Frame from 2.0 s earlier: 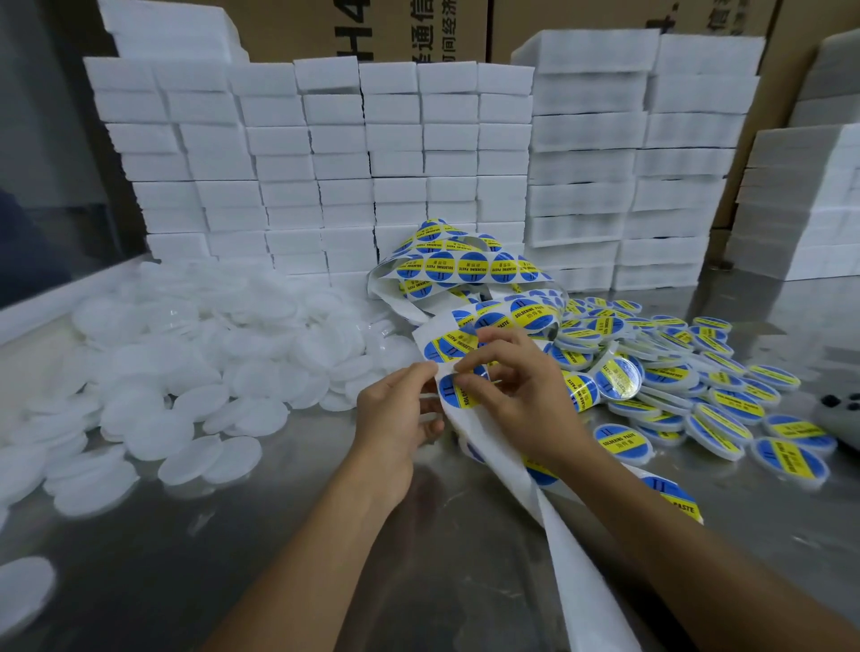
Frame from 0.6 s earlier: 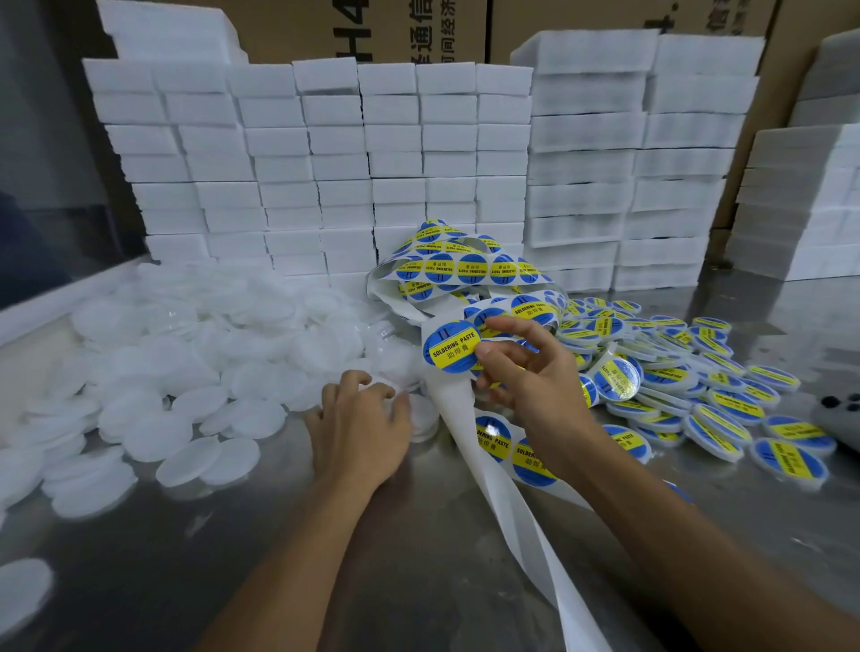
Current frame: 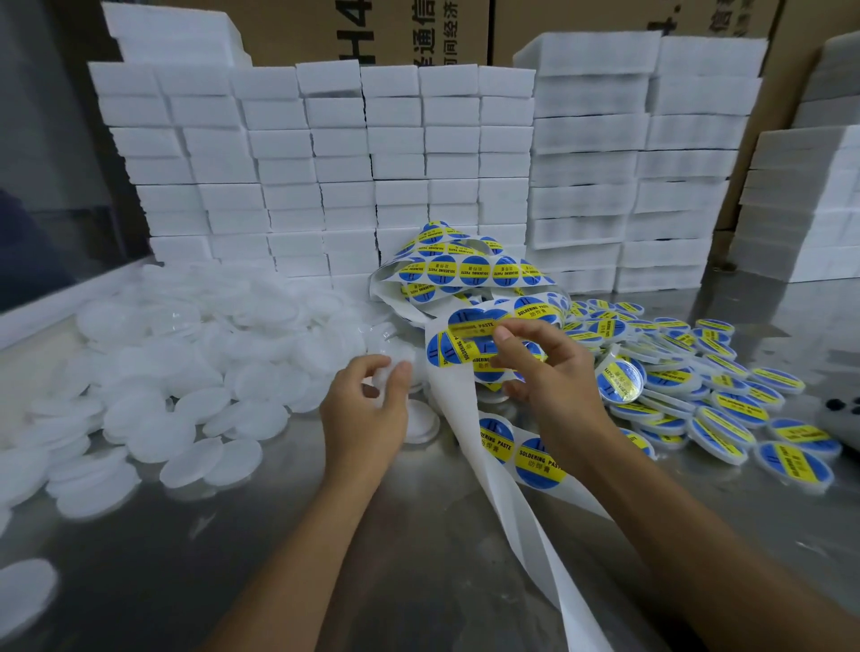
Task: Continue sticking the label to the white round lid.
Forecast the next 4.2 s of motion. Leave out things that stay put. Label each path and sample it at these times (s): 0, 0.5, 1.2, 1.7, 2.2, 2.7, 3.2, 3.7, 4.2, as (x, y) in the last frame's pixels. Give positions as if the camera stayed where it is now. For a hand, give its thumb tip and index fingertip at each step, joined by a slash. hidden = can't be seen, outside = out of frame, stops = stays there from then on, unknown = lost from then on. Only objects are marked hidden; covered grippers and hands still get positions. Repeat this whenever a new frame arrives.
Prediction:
white round lid: (387, 379) (445, 353) (445, 350) (449, 352) (450, 354) (457, 354) (456, 360) (466, 365) (473, 378)
round blue and yellow label: (476, 328) (479, 306) (481, 316) (453, 351) (453, 354) (460, 354) (458, 360) (468, 363) (475, 378)
left hand: (403, 360)/(398, 363) (465, 363)/(437, 339) (431, 365)/(423, 356) (434, 365)/(426, 355) (436, 366)/(427, 355) (443, 369)/(432, 355) (437, 372)/(436, 344) (451, 380)/(456, 349) (463, 388)/(471, 360)
right hand: (496, 328)/(493, 328) (467, 341)/(491, 307) (490, 332)/(496, 320) (477, 347)/(475, 343) (476, 352)/(474, 349) (477, 352)/(487, 339) (462, 360)/(477, 350) (456, 363)/(483, 361) (463, 357)/(501, 378)

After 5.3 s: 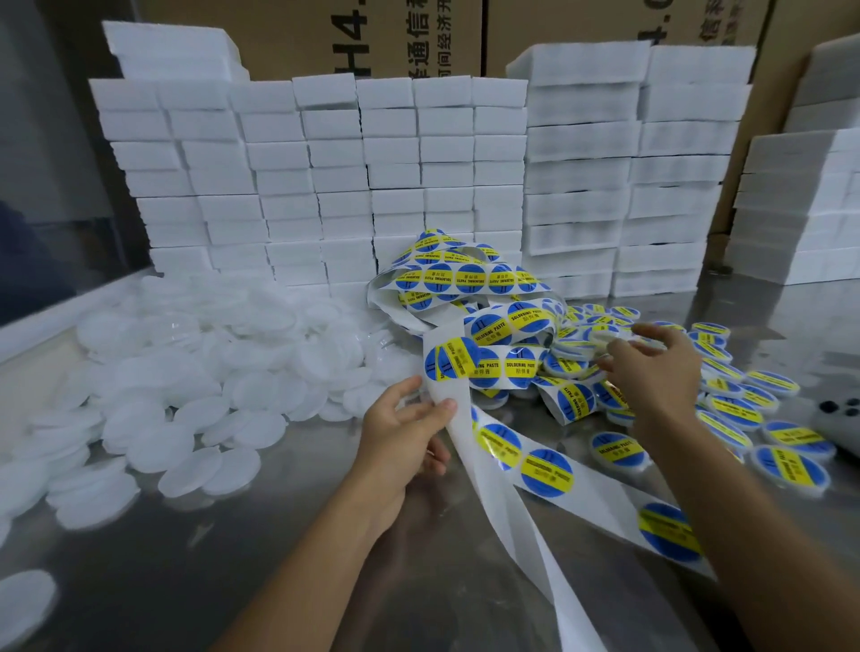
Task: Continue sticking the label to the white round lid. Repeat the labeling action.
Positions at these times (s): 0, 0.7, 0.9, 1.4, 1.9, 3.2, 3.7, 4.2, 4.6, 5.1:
long white backing strip of blue and yellow labels: (468, 325) (462, 335) (461, 334) (462, 350) (453, 350) (453, 336) (455, 339) (452, 335) (440, 336) (449, 317)
round blue and yellow label: hidden hidden hidden hidden hidden (447, 374) (450, 367) (453, 363) (497, 333) (452, 350)
left hand: (454, 400)/(430, 376) (463, 420)/(466, 370) (443, 391)/(459, 375) (425, 360)/(437, 388) (423, 376)/(433, 374) (439, 385)/(436, 364) (448, 399)/(447, 373) (450, 409)/(450, 376) (418, 410)/(426, 398) (391, 428)/(390, 427)
right hand: (614, 344)/(629, 329) (451, 365)/(451, 367) (450, 375)/(457, 358) (444, 412)/(439, 409) (474, 373)/(466, 369) (441, 400)/(446, 369) (450, 394)/(450, 367) (468, 378)/(460, 373) (518, 334)/(514, 332) (475, 351)/(473, 342)

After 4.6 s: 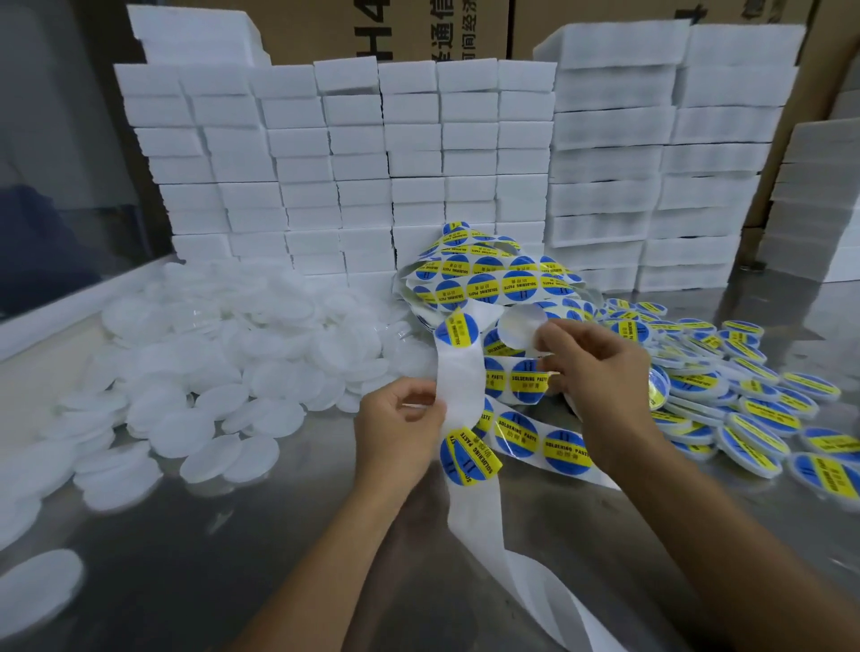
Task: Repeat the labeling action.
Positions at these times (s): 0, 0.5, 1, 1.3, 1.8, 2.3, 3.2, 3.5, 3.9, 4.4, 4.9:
long white backing strip of blue and yellow labels: (464, 329) (479, 307) stops
white round lid: hidden hidden (391, 400) (405, 359) (452, 376) (472, 360) (465, 361) (465, 361) (475, 362) (484, 366) (499, 381)
round blue and yellow label: (521, 327) (475, 344) (490, 328) (498, 315) (496, 305) (512, 311) (467, 361) (466, 361) (479, 362) (487, 366) (501, 381)
left hand: (438, 403)/(446, 392) (409, 420)/(407, 419) (378, 404)/(385, 402) (382, 369)/(381, 353) (434, 371)/(434, 344) (456, 372)/(447, 355) (449, 369)/(443, 357) (449, 370)/(441, 358) (469, 379)/(461, 363) (481, 378)/(474, 376) (498, 392)/(484, 394)
right hand: (544, 329)/(539, 327) (499, 345)/(497, 336) (499, 342)/(502, 344) (496, 336)/(509, 329) (473, 361)/(502, 318) (508, 337)/(520, 322) (489, 354)/(487, 354) (489, 356)/(490, 355) (495, 361)/(496, 358) (503, 348)/(495, 356) (503, 342)/(515, 377)

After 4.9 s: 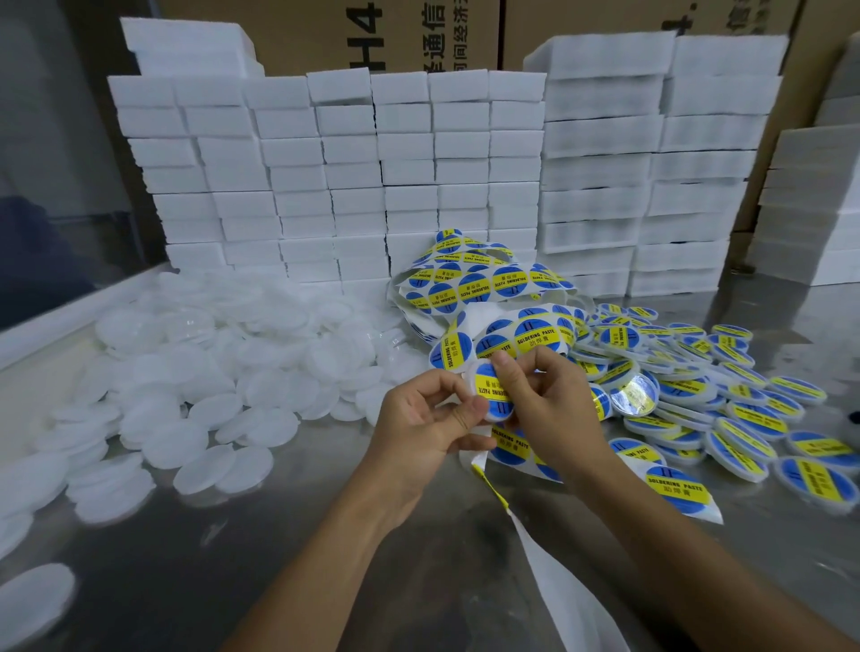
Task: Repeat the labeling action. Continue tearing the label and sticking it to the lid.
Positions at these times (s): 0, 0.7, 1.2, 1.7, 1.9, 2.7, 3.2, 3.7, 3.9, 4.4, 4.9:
white round lid: (490, 390) (456, 393) (463, 400) (610, 318) hidden hidden hidden hidden hidden hidden hidden
round blue and yellow label: (492, 390) (456, 393) (463, 400) (610, 318) hidden hidden hidden hidden hidden hidden hidden
white round lid: hidden hidden hidden hidden hidden hidden hidden hidden hidden (381, 393) (398, 407)
round blue and yellow label: (451, 350) (451, 350) (451, 350) (451, 350) (451, 350) (465, 365) (463, 366) (486, 340) (456, 371) (453, 389) (457, 383)
left hand: (489, 401)/(476, 403) (441, 368)/(442, 379) (451, 369)/(455, 379) (465, 397)/(431, 379) (462, 399)/(431, 378) (454, 405)/(476, 392) (451, 399)/(469, 403) (449, 408)/(436, 409) (451, 412)/(445, 417) (411, 427)/(392, 412) (442, 426)/(416, 397)
right hand: (494, 352)/(506, 385) (455, 398)/(459, 362) (441, 426)/(450, 367) (597, 311)/(609, 316) (611, 334)/(622, 343) (463, 395)/(460, 381) (474, 387)/(471, 389) (502, 353)/(495, 358) (463, 387)/(454, 379) (466, 392)/(462, 374) (465, 388)/(466, 385)

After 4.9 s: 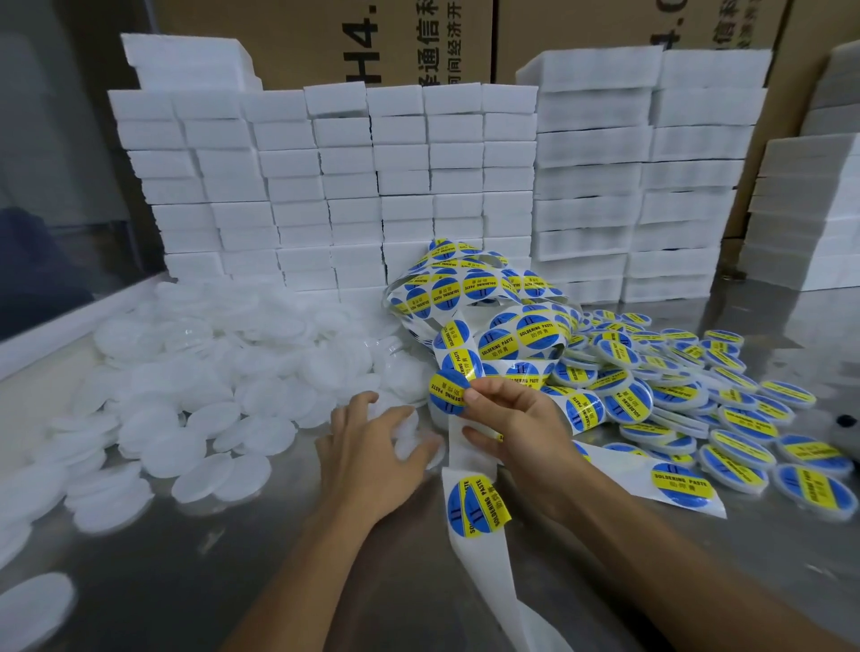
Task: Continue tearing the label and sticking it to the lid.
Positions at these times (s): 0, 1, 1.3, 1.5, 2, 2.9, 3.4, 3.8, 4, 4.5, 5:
white round lid: (394, 414) (430, 377) (446, 377) (437, 377) (444, 382) (448, 384) (457, 386) (454, 382) (463, 392) (468, 396) (476, 404)
round blue and yellow label: (450, 391) (473, 346) (476, 351) (469, 353) (448, 381) (449, 385) (457, 386) (454, 382) (463, 392) (467, 396) (475, 404)
left hand: (438, 433)/(412, 404) (403, 374)/(420, 378) (428, 384)/(430, 378) (423, 390)/(422, 383) (428, 390)/(431, 383) (437, 395)/(435, 385) (447, 403)/(448, 391) (441, 394)/(443, 371) (451, 400)/(453, 380) (455, 399)/(459, 379) (462, 402)/(465, 380)
right hand: (459, 395)/(461, 392) (453, 392)/(478, 357) (457, 390)/(481, 362) (469, 377)/(476, 363) (472, 382)/(469, 376) (469, 382)/(468, 378) (470, 382)/(479, 380) (446, 397)/(460, 359) (480, 376)/(470, 381) (478, 371)/(481, 399) (478, 369)/(503, 407)

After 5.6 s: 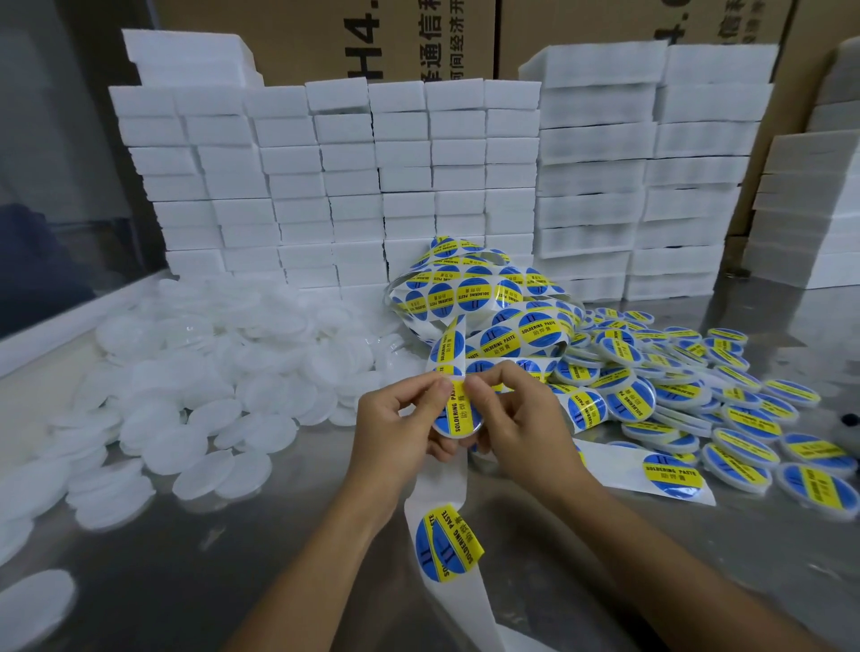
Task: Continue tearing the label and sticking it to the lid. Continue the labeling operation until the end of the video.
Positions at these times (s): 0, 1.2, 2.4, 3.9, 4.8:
long white backing strip of blue and yellow labels: (470, 328) (464, 343) (452, 337) (469, 313) (469, 313)
white round lid: (457, 409) (628, 334) hidden hidden hidden
round blue and yellow label: (457, 409) (628, 334) hidden hidden hidden
white round lid: hidden hidden hidden (404, 429) (442, 377)
round blue and yellow label: hidden (446, 384) (442, 359) (462, 358) (458, 340)
left hand: (447, 380)/(456, 373) (437, 416)/(415, 398) (442, 391)/(448, 379) (413, 426)/(400, 414) (462, 398)/(440, 354)
right hand: (466, 380)/(468, 394) (611, 327)/(625, 328) (452, 381)/(453, 374) (479, 366)/(480, 342) (457, 379)/(481, 328)

